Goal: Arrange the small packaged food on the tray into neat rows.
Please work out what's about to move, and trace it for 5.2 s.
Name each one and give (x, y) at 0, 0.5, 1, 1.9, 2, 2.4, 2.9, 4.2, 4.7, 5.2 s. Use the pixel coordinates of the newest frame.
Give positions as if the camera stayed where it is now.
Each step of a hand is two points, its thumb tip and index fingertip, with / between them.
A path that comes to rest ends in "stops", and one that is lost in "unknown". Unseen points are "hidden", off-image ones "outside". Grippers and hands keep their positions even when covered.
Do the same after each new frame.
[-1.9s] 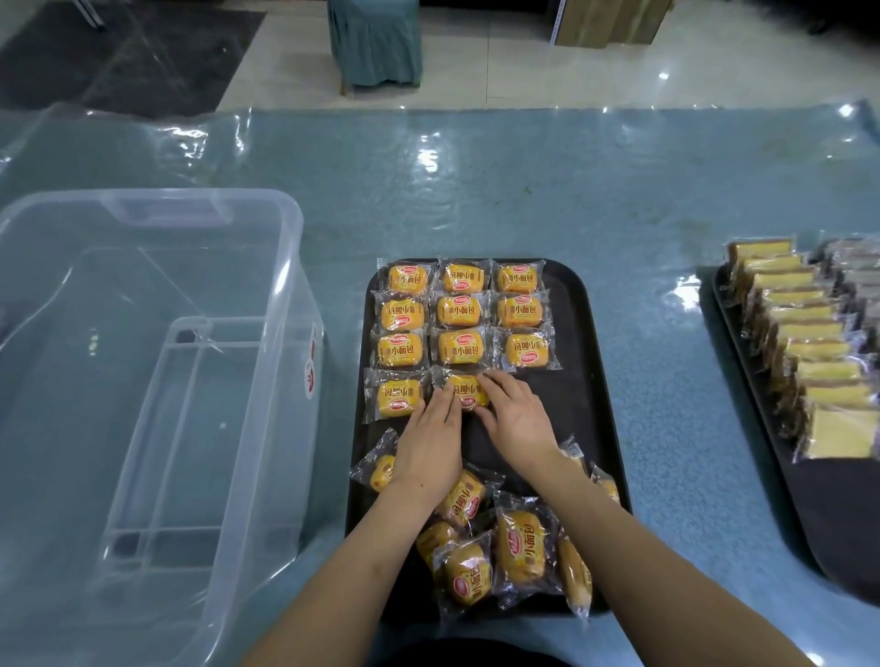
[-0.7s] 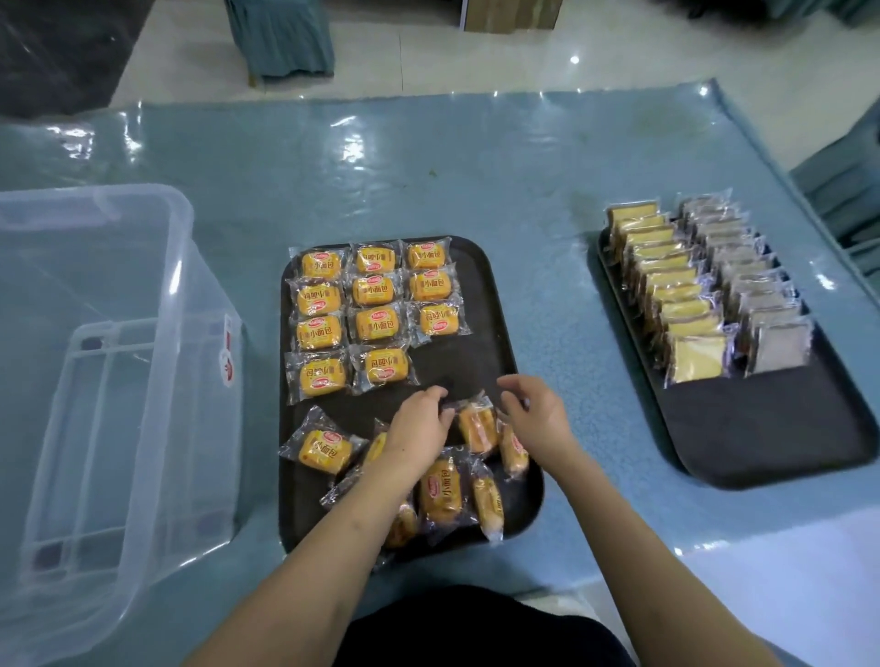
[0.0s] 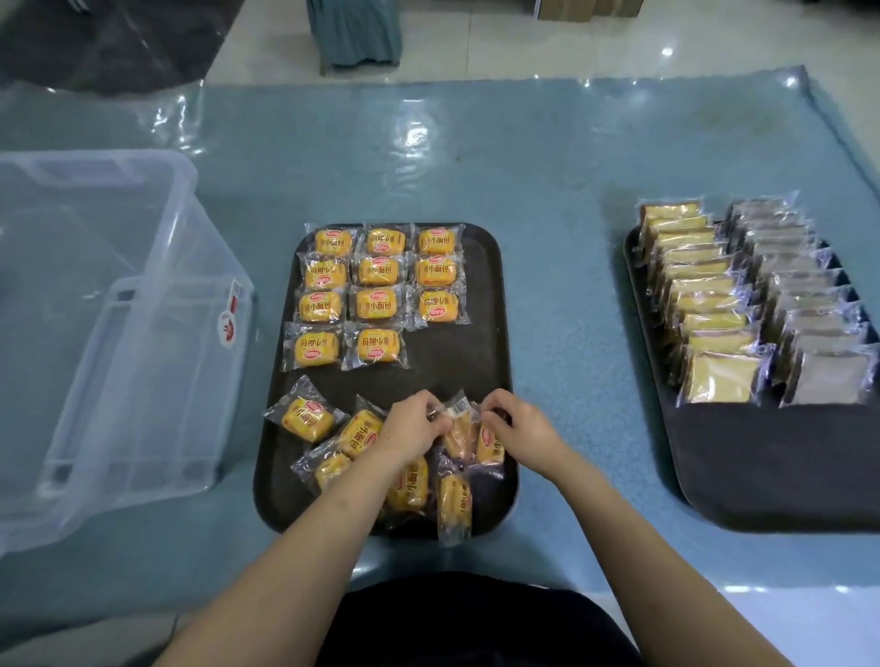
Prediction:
wrapped yellow mini bread: (490, 443) (480, 412) (465, 376) (435, 346) stops
wrapped yellow mini bread: (307, 418) (307, 418) (307, 418) (307, 418) (307, 418) (307, 418) (307, 418) (327, 423) (340, 446) (325, 429)
wrapped yellow mini bread: (459, 430) (441, 413) (428, 415) stops
left hand: (450, 420)/(441, 409) (432, 407)/(430, 399) (418, 410)/(414, 400) (416, 380)/(412, 357) (418, 374)/(414, 347) (415, 382)/(412, 336) (419, 378)/(413, 332) (301, 432)/(320, 404) (318, 447)/(326, 431) (311, 431)/(295, 398)
right hand: (485, 415)/(484, 419) (487, 380)/(480, 383) (486, 369)/(482, 370) (453, 338)/(462, 340) (453, 337)/(460, 339) (451, 334)/(460, 335) (449, 335)/(464, 337) (346, 427)/(345, 416) (377, 445)/(377, 437) (358, 423)/(362, 401)

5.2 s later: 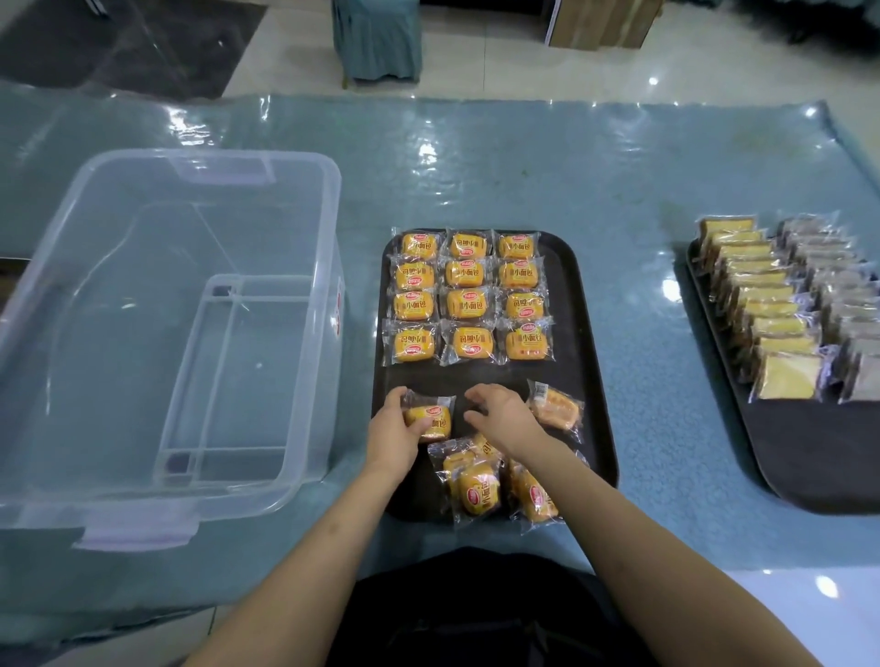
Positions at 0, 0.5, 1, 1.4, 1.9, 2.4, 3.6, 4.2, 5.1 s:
wrapped yellow mini bread: (428, 419) (419, 393) (411, 382) stops
wrapped yellow mini bread: (555, 408) (555, 408) (555, 408) (555, 408) (555, 408) (555, 408) (555, 406) (555, 405) (499, 380)
left hand: (426, 420)/(405, 389) (410, 394)/(392, 379) (396, 386)/(380, 363) (398, 393)/(389, 373) (394, 407)/(401, 378) (400, 414)/(401, 379) (508, 402)/(516, 386) (522, 400)/(527, 396) (462, 367)/(475, 378)
right hand: (469, 413)/(467, 393) (436, 396)/(440, 387) (435, 381)/(437, 386) (436, 376)/(438, 380) (434, 385)/(429, 376) (435, 406)/(425, 385) (569, 401)/(565, 394) (565, 410)/(564, 395) (515, 395)/(515, 378)

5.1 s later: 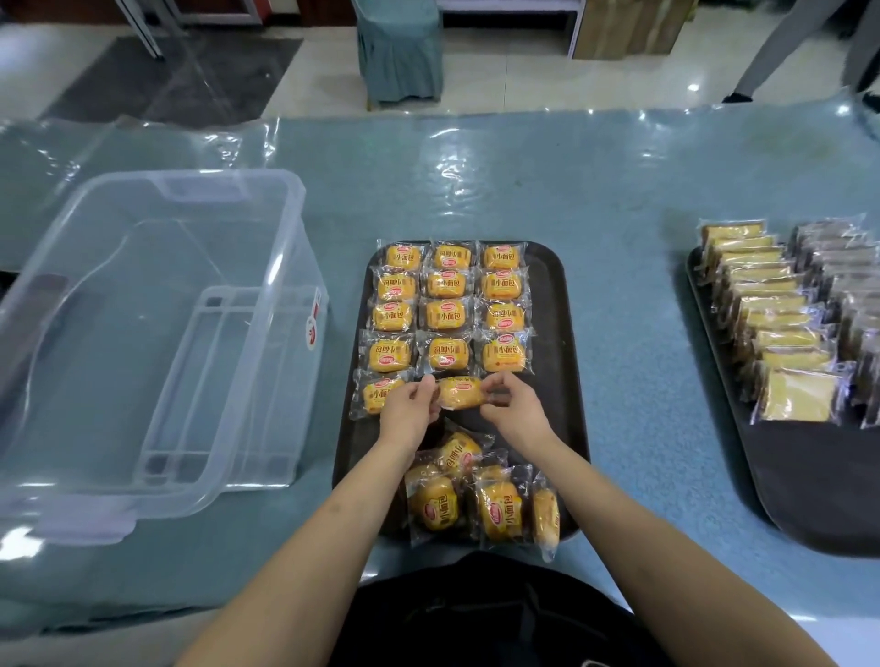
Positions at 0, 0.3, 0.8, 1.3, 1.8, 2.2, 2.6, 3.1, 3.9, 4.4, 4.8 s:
wrapped yellow mini bread: (461, 392) (455, 392) (450, 396) (444, 393) stops
wrapped yellow mini bread: (459, 452) (459, 452) (459, 452) (459, 452) (459, 452) (459, 452) (459, 452) (459, 452) (459, 450) (460, 448) (473, 425)
left hand: (427, 378)/(441, 389) (432, 398)/(430, 383) (420, 403)/(424, 388) (389, 412)/(392, 388) (389, 417)/(394, 387) (417, 414)/(423, 385) (423, 418)/(432, 385) (423, 423)/(433, 387) (443, 438)/(445, 440) (447, 437)/(448, 434) (462, 428)/(450, 404)
right hand: (484, 408)/(482, 390) (477, 388)/(481, 379) (467, 395)/(475, 391) (460, 388)/(471, 384) (457, 386)/(472, 386) (459, 382)/(476, 386) (460, 383)/(479, 384) (464, 386)/(480, 381) (472, 436)/(472, 431) (477, 428)/(471, 428) (499, 406)/(496, 407)

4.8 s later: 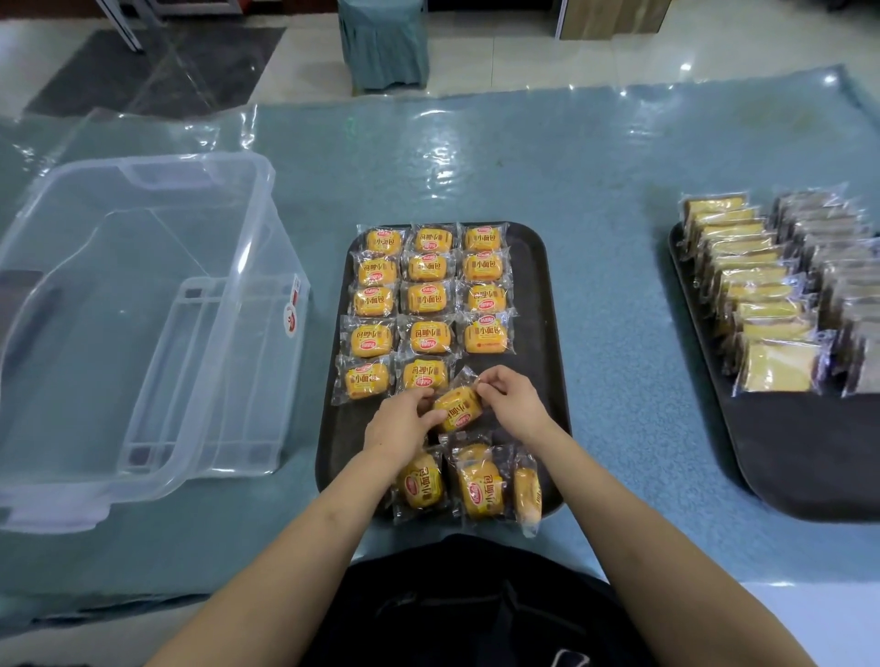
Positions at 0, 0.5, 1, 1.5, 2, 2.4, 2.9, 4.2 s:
wrapped yellow mini bread: (457, 407) (462, 397) (473, 389) (486, 375) stops
wrapped yellow mini bread: (419, 481) (419, 481) (419, 481) (419, 481) (419, 481) (419, 481) (419, 481) (455, 462)
left hand: (443, 409)/(432, 387) (439, 387)/(434, 379) (444, 377)/(437, 369) (432, 394)/(433, 368) (431, 396)/(432, 368) (433, 402)/(434, 369) (415, 403)/(419, 383) (415, 458)/(396, 435)
right hand: (480, 386)/(478, 387) (494, 381)/(488, 379) (485, 382)/(496, 376) (497, 366)/(514, 363) (496, 367)/(514, 366) (495, 366)/(522, 362) (492, 371)/(504, 358) (446, 459)/(446, 427)

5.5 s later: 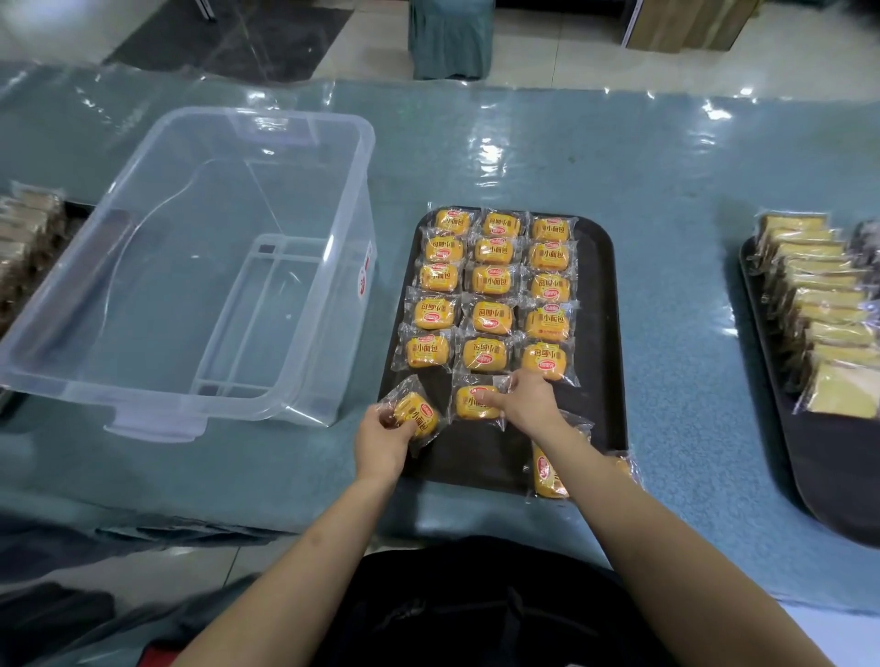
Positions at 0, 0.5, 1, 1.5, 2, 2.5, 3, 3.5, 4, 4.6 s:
wrapped yellow mini bread: (414, 414) (405, 411) (411, 395) (421, 386) stops
left hand: (413, 421)/(399, 412) (405, 421)/(383, 407) (408, 404)/(378, 390) (416, 395)/(396, 388) (396, 385)/(388, 394) (384, 387)/(387, 399) (383, 386)/(383, 398) (386, 384)/(380, 378) (407, 391)/(398, 368) (431, 395)/(422, 377)
right hand: (476, 393)/(508, 395) (475, 399)/(506, 389) (476, 389)/(503, 368) (436, 388)/(442, 387) (437, 390)/(443, 399) (455, 384)/(458, 401) (458, 380)/(464, 395) (448, 376)/(460, 385) (435, 387)/(440, 368) (484, 392)/(494, 373)

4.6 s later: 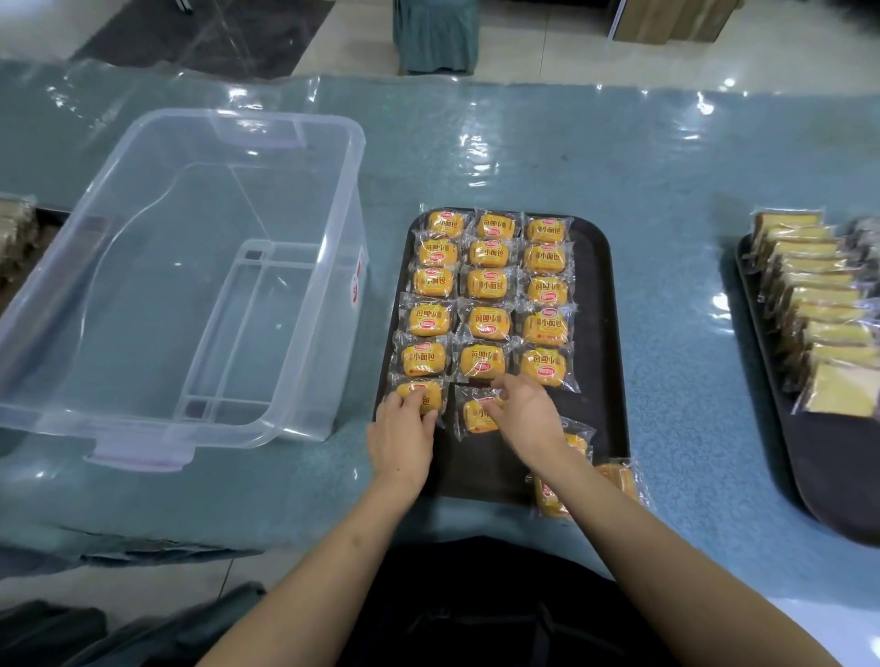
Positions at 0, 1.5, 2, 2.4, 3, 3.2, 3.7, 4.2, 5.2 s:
wrapped yellow mini bread: (573, 443) (573, 443) (573, 443) (573, 443) (573, 443) (570, 443) (562, 443) (565, 431) (543, 409)
left hand: (430, 407)/(421, 387) (437, 422)/(441, 399) (455, 425)/(464, 400) (466, 430)/(478, 391) (473, 431)/(477, 391) (476, 428)/(482, 397) (522, 452)/(534, 429) (525, 452)/(536, 430) (507, 433)/(512, 406)
right hand: (485, 401)/(495, 382) (493, 412)/(509, 397) (491, 412)/(511, 402) (500, 408)/(510, 390) (498, 424)/(501, 394) (517, 409)/(520, 385) (570, 418)/(572, 412) (584, 402)/(583, 403) (581, 406)/(581, 399)

